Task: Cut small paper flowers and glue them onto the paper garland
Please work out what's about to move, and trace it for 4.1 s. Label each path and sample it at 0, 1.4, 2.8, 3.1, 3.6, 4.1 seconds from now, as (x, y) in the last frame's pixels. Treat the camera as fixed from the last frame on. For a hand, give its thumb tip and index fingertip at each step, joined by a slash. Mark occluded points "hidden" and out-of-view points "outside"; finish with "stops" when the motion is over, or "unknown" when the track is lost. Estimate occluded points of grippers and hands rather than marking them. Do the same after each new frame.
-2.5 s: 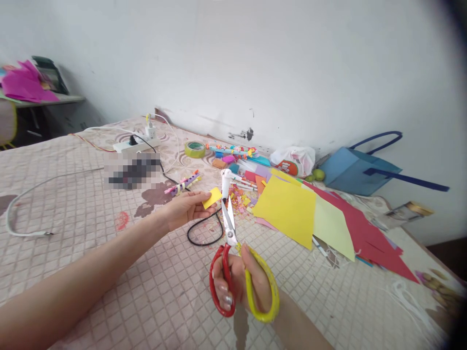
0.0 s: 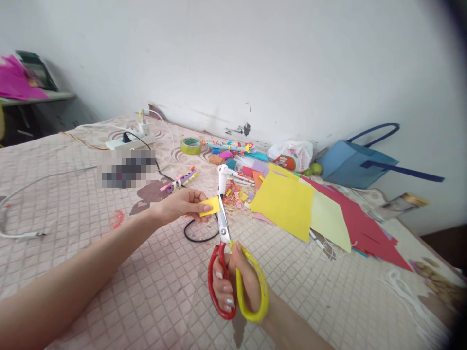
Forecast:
red and yellow scissors: (229, 251) (271, 208) (287, 218) stops
small yellow paper piece: (210, 206) (222, 227) (231, 231) (230, 231) stops
left hand: (214, 210)/(209, 211) (230, 228)/(218, 232) (226, 234)/(234, 235) (231, 232)/(227, 233) (231, 233)/(227, 221) (233, 237)/(226, 241)
right hand: (238, 241)/(221, 275) (253, 212)/(256, 215) (238, 226)/(239, 229) (234, 228)/(234, 232) (234, 228)/(233, 235) (233, 230)/(232, 237)

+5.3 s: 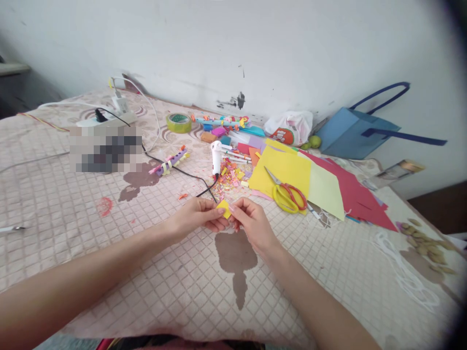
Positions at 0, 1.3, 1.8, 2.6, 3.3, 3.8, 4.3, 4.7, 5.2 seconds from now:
red and yellow scissors: (285, 193) (285, 193) (285, 193) (285, 193) (283, 190) (293, 184) (259, 199) (257, 201) (227, 225)
small yellow paper piece: (224, 209) (223, 207) (225, 207) (224, 208) (223, 209) (221, 202) (226, 212) (222, 208) (201, 172)
left hand: (228, 212)/(228, 220) (225, 207)/(217, 214) (226, 209)/(218, 218) (224, 201)/(219, 212) (226, 206)/(220, 207) (223, 203)/(215, 205) (229, 212)/(222, 214) (224, 203)/(218, 209) (198, 176)/(201, 174)
right hand: (230, 207)/(233, 215) (227, 210)/(229, 218) (231, 206)/(231, 216) (227, 209)/(229, 217) (282, 188)/(289, 187) (288, 187)/(298, 185) (233, 207)/(240, 207) (232, 208)/(239, 211) (240, 219)/(211, 248)

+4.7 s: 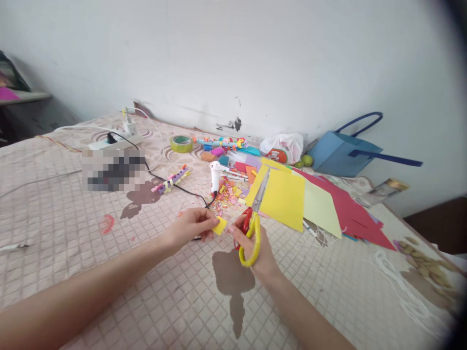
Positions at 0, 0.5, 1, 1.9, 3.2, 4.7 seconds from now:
red and yellow scissors: (252, 220) (223, 243) (217, 246) (216, 246) (222, 244) (221, 246)
small yellow paper piece: (220, 226) (201, 191) (199, 190) (201, 191) (205, 195) (206, 198)
left hand: (222, 221)/(216, 227) (199, 194)/(201, 193) (198, 193)/(200, 191) (199, 194)/(202, 193) (204, 199)/(204, 199) (208, 199)/(201, 202)
right hand: (230, 226)/(236, 229) (237, 237)/(208, 266) (230, 238)/(205, 272) (229, 238)/(204, 272) (232, 235)/(214, 266) (231, 239)/(213, 269)

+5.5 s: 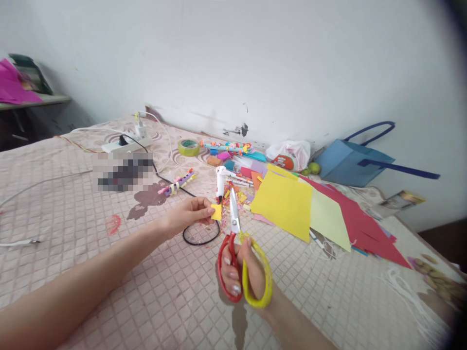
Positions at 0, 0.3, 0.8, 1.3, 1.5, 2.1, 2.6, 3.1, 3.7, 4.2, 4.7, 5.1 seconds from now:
red and yellow scissors: (239, 244) (301, 203) (281, 205) (281, 206) (280, 206) (277, 212) (285, 215) stops
small yellow paper piece: hidden hidden hidden hidden hidden (241, 215) (233, 218) (237, 225) (231, 228) (231, 229) (231, 231) (233, 234)
left hand: (217, 212)/(213, 216) (223, 211)/(216, 217) (261, 208)/(257, 211) (267, 203)/(265, 197) (263, 207)/(264, 202) (244, 219)/(238, 219) (222, 225)/(231, 222) (232, 231)/(235, 232) (234, 229)/(230, 220) (235, 229)/(230, 230) (236, 231)/(229, 233) (236, 230)/(229, 237)
right hand: (249, 235)/(229, 262) (288, 207)/(295, 202) (281, 214)/(282, 205) (280, 215)/(281, 206) (281, 215)/(282, 205) (270, 219)/(273, 217) (264, 215)/(256, 219) (244, 226)/(243, 232) (239, 229)/(236, 237) (243, 225)/(237, 239) (237, 231)/(237, 239) (242, 226)/(237, 237)

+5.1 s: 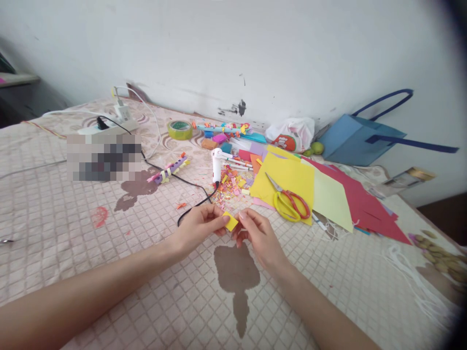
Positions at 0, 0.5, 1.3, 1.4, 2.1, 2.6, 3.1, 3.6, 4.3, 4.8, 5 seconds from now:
red and yellow scissors: (286, 199) (286, 199) (286, 199) (286, 199) (286, 199) (286, 199) (286, 199) (286, 199) (286, 199) (282, 196) (293, 185)
small yellow paper piece: (231, 222) (232, 230) (232, 223) (232, 224) (231, 221) (229, 221) (230, 225) (230, 232) (224, 212) (222, 209) (219, 204)
left hand: (233, 218)/(226, 225) (236, 228)/(229, 233) (236, 221)/(233, 236) (233, 217)/(233, 234) (236, 224)/(229, 233) (229, 215)/(223, 228) (232, 216)/(225, 228) (233, 227)/(224, 234) (230, 213)/(222, 218) (227, 209)/(221, 214) (224, 204)/(219, 209)
right hand: (240, 213)/(235, 225) (234, 224)/(237, 233) (236, 220)/(237, 230) (237, 219)/(238, 229) (237, 217)/(239, 228) (233, 219)/(235, 230) (234, 221)/(236, 231) (236, 225)/(239, 234) (270, 200)/(270, 202) (286, 202)/(291, 195) (289, 193)/(297, 187)

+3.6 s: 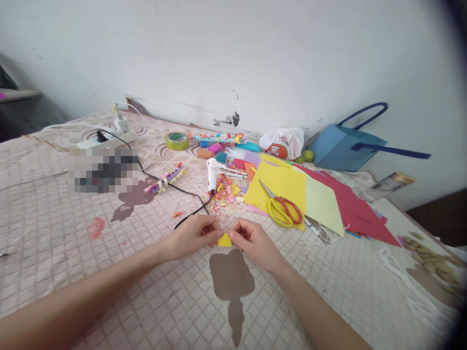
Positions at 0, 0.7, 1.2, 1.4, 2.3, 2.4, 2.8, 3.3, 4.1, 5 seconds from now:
red and yellow scissors: (279, 205) (279, 205) (275, 202) (284, 192) (230, 248) (230, 248) hidden hidden (229, 249) (228, 252)
small yellow paper piece: (225, 239) (218, 220) (216, 217) (213, 212) (201, 197) (201, 197) (201, 197) (203, 200) (201, 203) (200, 204)
left hand: (227, 234)/(218, 242) (224, 220)/(217, 226) (221, 216)/(216, 221) (218, 212)/(213, 217) (202, 194)/(200, 198) (202, 194)/(200, 198) (202, 194)/(199, 199) (204, 198)/(202, 203) (204, 212)/(203, 210) (204, 213)/(202, 211)
right hand: (230, 232)/(233, 240) (263, 207)/(263, 208) (279, 208)/(284, 201) (282, 200)/(289, 193) (243, 235)/(221, 268) unknown

